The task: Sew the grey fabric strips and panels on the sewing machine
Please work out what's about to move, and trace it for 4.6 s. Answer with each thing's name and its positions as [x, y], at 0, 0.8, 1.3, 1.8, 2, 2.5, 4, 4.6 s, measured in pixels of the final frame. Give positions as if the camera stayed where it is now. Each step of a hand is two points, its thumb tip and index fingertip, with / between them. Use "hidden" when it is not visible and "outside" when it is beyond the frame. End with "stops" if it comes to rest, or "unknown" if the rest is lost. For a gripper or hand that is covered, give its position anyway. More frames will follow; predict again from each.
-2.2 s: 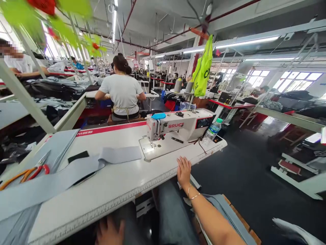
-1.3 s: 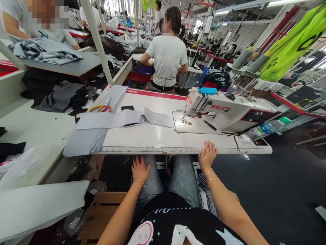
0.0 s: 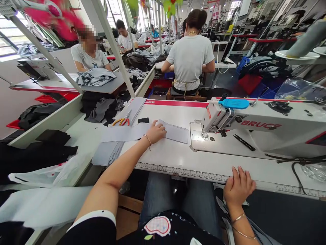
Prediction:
long grey fabric strip: [145, 130] [149, 128] [155, 139] [152, 141] [149, 138] [146, 140] [150, 131] [145, 129]
left hand: [161, 133]/[163, 134] [159, 132]/[161, 133] [171, 139]/[171, 139] [170, 135]/[174, 138] [173, 132]/[175, 134] [187, 147]/[193, 147] [192, 139]/[198, 138] [185, 135]/[189, 133]
right hand: [230, 177]/[233, 167] [227, 174]/[226, 168] [205, 164]/[200, 159] [194, 162]/[191, 160] [193, 162]/[192, 156] [194, 158]/[192, 149] [202, 154]/[201, 148] [202, 154]/[202, 148]

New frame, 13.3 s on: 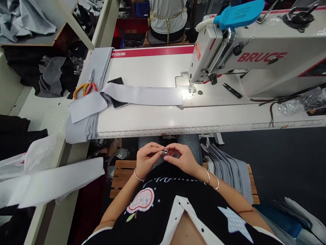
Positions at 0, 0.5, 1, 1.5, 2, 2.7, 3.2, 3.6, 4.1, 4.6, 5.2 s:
metal bobbin case: [165, 152] [168, 151] [173, 150] [172, 149] [171, 147] [159, 140] [156, 137] [156, 137] [160, 137] [174, 146] [203, 125]
empty metal bobbin: hidden hidden hidden hidden [176, 147] [240, 84] [322, 5] [318, 4] hidden hidden hidden
left hand: [163, 151]/[165, 149] [170, 156]/[171, 146] [170, 153]/[177, 148] [171, 153]/[178, 149] [168, 148]/[172, 144] [161, 143]/[158, 135] [159, 141]/[154, 134] [160, 140]/[155, 133] [163, 141]/[158, 134] [178, 148]/[173, 141] [141, 133]/[143, 126]
right hand: [164, 158]/[164, 152] [168, 154]/[167, 149] [174, 150]/[171, 149] [174, 151]/[172, 149] [175, 148]/[174, 145] [214, 120]/[212, 114] outside [319, 9]/[309, 7] [305, 28]/[312, 11] [174, 154]/[173, 145] [201, 128]/[200, 125]

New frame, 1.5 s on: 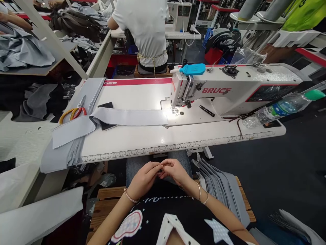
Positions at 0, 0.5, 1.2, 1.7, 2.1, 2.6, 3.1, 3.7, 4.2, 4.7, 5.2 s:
metal bobbin case: [158, 167] [157, 166] [145, 159] [142, 157] [143, 157] [146, 156] [160, 164] [185, 142] [190, 142] stops
empty metal bobbin: hidden [161, 165] [205, 109] [238, 66] [235, 66] hidden hidden hidden hidden hidden hidden
left hand: [158, 172]/[164, 167] [154, 167]/[158, 162] [147, 162]/[144, 154] [145, 161]/[141, 154] [146, 160]/[142, 153] [149, 160]/[145, 153] [164, 166]/[160, 159] [128, 154]/[130, 146] [113, 158]/[115, 152] [104, 187]/[109, 183] [100, 179]/[103, 177]
right hand: [161, 169]/[159, 168] [161, 166]/[160, 164] [190, 138]/[188, 133] [240, 67]/[238, 63] [237, 69]/[232, 67] [232, 78]/[234, 69] [161, 172]/[159, 163] [183, 144]/[182, 142] [188, 143]/[190, 141] stops

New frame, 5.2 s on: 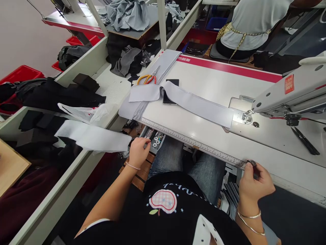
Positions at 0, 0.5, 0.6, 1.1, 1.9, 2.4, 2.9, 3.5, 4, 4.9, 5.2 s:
metal bobbin case: [252, 163] [253, 164] [253, 164] [252, 163] [252, 163] [252, 165] [227, 161] [206, 160] [209, 162] [216, 165] [211, 165]
small grey drawer: [153, 140] [153, 140] [153, 140] [153, 140] [153, 140] [157, 134] hidden hidden hidden hidden hidden
bobbin with dark thread: hidden hidden hidden [159, 143] [146, 157] [172, 157] [195, 156] hidden hidden [203, 160] [203, 161]
left hand: [149, 143]/[150, 142] [154, 145]/[154, 144] [154, 146]/[154, 144] [160, 149]/[160, 142] [151, 154]/[146, 157] [161, 144]/[160, 145] [197, 160]/[193, 159] [209, 172]/[204, 167] [208, 168]/[203, 165] [204, 162]/[203, 157] [205, 165]/[202, 157]
right hand: [248, 164]/[251, 161] [250, 164]/[251, 162] [250, 164]/[252, 162] [249, 163]/[251, 161] [249, 163]/[251, 161] [251, 164]/[251, 163] [226, 166]/[225, 161] [207, 166]/[204, 160] [202, 167]/[201, 160] [215, 165]/[211, 161] [212, 166]/[206, 162]

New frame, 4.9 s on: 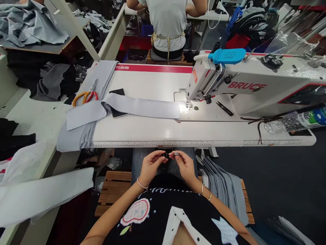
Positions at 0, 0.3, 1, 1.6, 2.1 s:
metal bobbin case: [176, 154] [173, 156] [168, 157] stops
right hand: [175, 155]/[171, 153] [173, 157]/[169, 156] [170, 160]/[165, 153] [171, 159]/[168, 156] [171, 159]/[169, 163]

